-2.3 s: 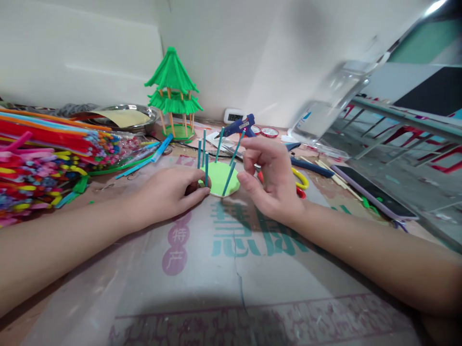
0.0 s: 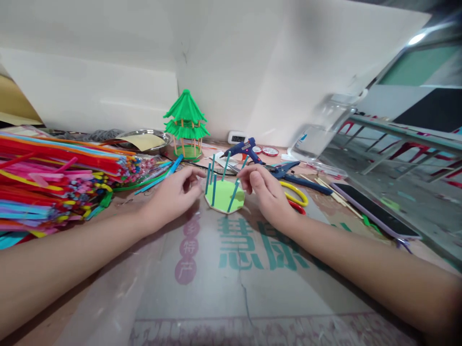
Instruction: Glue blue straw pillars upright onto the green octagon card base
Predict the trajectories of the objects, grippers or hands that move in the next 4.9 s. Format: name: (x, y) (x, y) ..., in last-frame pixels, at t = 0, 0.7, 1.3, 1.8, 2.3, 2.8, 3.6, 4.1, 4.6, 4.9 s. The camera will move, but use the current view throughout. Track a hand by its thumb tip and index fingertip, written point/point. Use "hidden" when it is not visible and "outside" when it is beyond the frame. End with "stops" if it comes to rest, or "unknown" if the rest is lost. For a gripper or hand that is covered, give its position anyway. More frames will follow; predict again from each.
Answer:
green octagon card base with blue pillars: (224, 196) (224, 200) (226, 202) (225, 201) (225, 201) (216, 189) (218, 190) (223, 197) (228, 201) (229, 201)
left hand: (201, 185)/(205, 182) (217, 205)/(215, 204) (217, 200)/(214, 203) (216, 201)/(213, 205) (216, 202)/(211, 206) (200, 183)/(195, 178) (208, 194)/(201, 194) (210, 195)/(206, 198) (216, 205)/(213, 204) (216, 205)/(210, 206)
right hand: (251, 172)/(239, 178) (257, 159)/(249, 164) (240, 188)/(238, 186) (236, 192)/(234, 192) (239, 194)/(238, 192) (244, 181)/(244, 170) (240, 193)/(229, 184) (230, 195)/(226, 191) (222, 202)/(225, 204) (224, 201)/(229, 207)

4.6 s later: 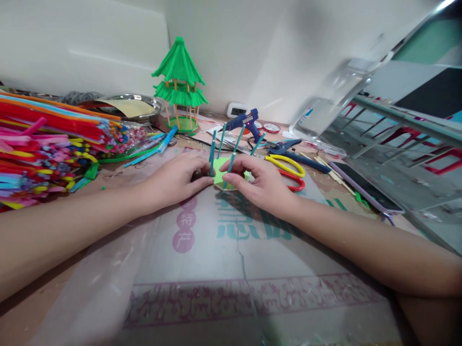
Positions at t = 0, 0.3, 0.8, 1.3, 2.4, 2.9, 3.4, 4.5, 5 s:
right hand: (222, 174)/(224, 177) (224, 174)/(229, 180) (225, 173)/(227, 171) (253, 148)/(246, 157) (230, 166)/(223, 168) (250, 145)/(248, 168) (233, 184)/(242, 195) (246, 148)/(241, 151) (220, 172)/(218, 170)

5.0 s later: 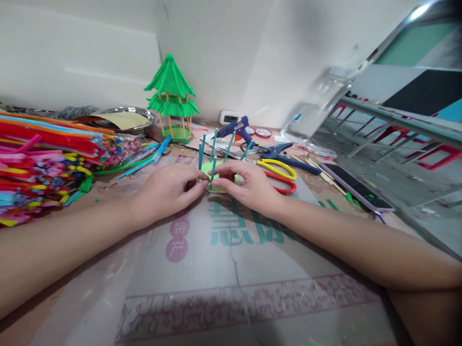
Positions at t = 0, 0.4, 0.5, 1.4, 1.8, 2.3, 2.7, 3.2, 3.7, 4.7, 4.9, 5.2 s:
green octagon card base with blue pillars: (218, 176) (219, 176) (218, 176) (220, 179) (221, 180) (221, 179) (220, 178) (214, 175) (216, 175) (206, 176) (212, 181) (215, 183)
left hand: (204, 183)/(204, 187) (194, 170)/(197, 167) (198, 174)/(199, 172) (206, 181)/(199, 186) (206, 180)/(197, 187) (206, 181)/(197, 188) (205, 181)/(196, 186) (196, 171)/(195, 169) (205, 178)/(199, 186) (192, 159)/(191, 165) (195, 163)/(197, 167) (199, 167)/(199, 170)
right hand: (211, 180)/(210, 178) (226, 164)/(223, 169) (226, 164)/(223, 169) (216, 181)/(222, 189) (215, 183)/(222, 190) (219, 178)/(218, 180) (219, 178)/(219, 180) (226, 166)/(231, 175) (223, 169)/(227, 178) (254, 130)/(252, 146) (235, 150)/(231, 150) (230, 152)/(226, 152)

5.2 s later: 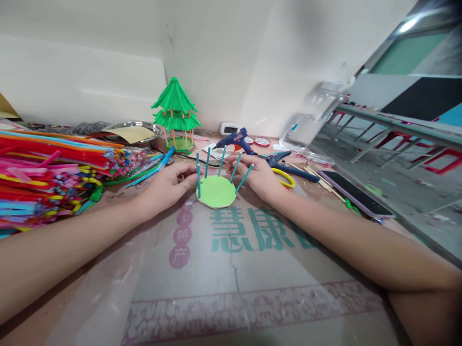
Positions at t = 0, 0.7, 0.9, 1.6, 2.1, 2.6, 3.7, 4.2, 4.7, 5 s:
short blue straw: hidden hidden hidden hidden (154, 144) (179, 163) (181, 165) (190, 174) stops
left hand: (200, 177)/(201, 179) (192, 166)/(191, 175) (179, 142)/(178, 151) (152, 176)/(135, 176) (151, 157)/(139, 155) (177, 170)/(179, 171) (192, 169)/(191, 167) (201, 178)/(198, 181) stops
right hand: (229, 162)/(225, 162) (242, 149)/(233, 156) (243, 150)/(234, 155) (241, 151)/(234, 156) (253, 137)/(251, 138) (259, 151)/(256, 148) (244, 164)/(242, 163) (244, 163)/(241, 163) (246, 163)/(243, 162) (255, 152)/(251, 150)

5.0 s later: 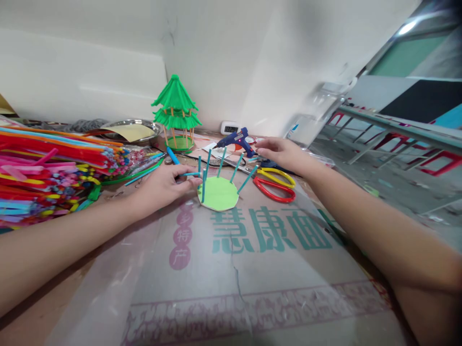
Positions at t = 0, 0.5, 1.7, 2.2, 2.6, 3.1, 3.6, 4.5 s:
short blue straw: (191, 175) (192, 177) (194, 180) (196, 189) (186, 178) (217, 199) (218, 198) (221, 204)
dark blue hot glue gun: (235, 137) (235, 138) (280, 180) (268, 191) (278, 184) (294, 171) (292, 179) (288, 184)
left hand: (200, 180)/(199, 181) (200, 182)/(197, 186) (201, 188)/(195, 191) (202, 200)/(201, 194) (194, 189)/(188, 184) (221, 201)/(215, 214) (217, 200)/(216, 208) (220, 206)/(218, 211)
right hand: (256, 152)/(252, 150) (245, 154)/(245, 144) (273, 198)/(270, 204) (261, 208)/(260, 203) unknown

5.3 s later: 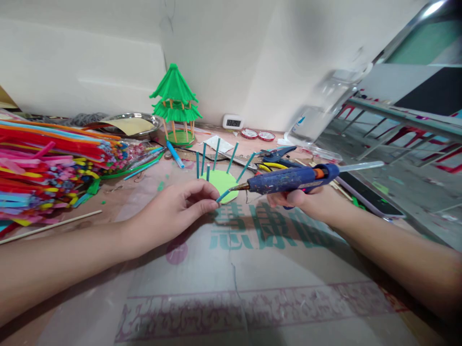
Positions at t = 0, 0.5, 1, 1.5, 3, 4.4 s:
short blue straw: (219, 199) (219, 199) (219, 198) (220, 195) (216, 212) (231, 187)
dark blue hot glue gun: (290, 180) (291, 180) (289, 179) (323, 117) (235, 132) (235, 132)
left hand: (218, 201)/(216, 207) (219, 202)/(216, 207) (215, 202)/(214, 208) (218, 200)/(217, 204) (226, 206)/(214, 212) (211, 211)/(209, 208)
right hand: (292, 200)/(287, 208) (294, 201)/(285, 209) (289, 201)/(285, 207) (325, 123)/(299, 141) (232, 211)/(211, 204) (223, 186)/(229, 195)

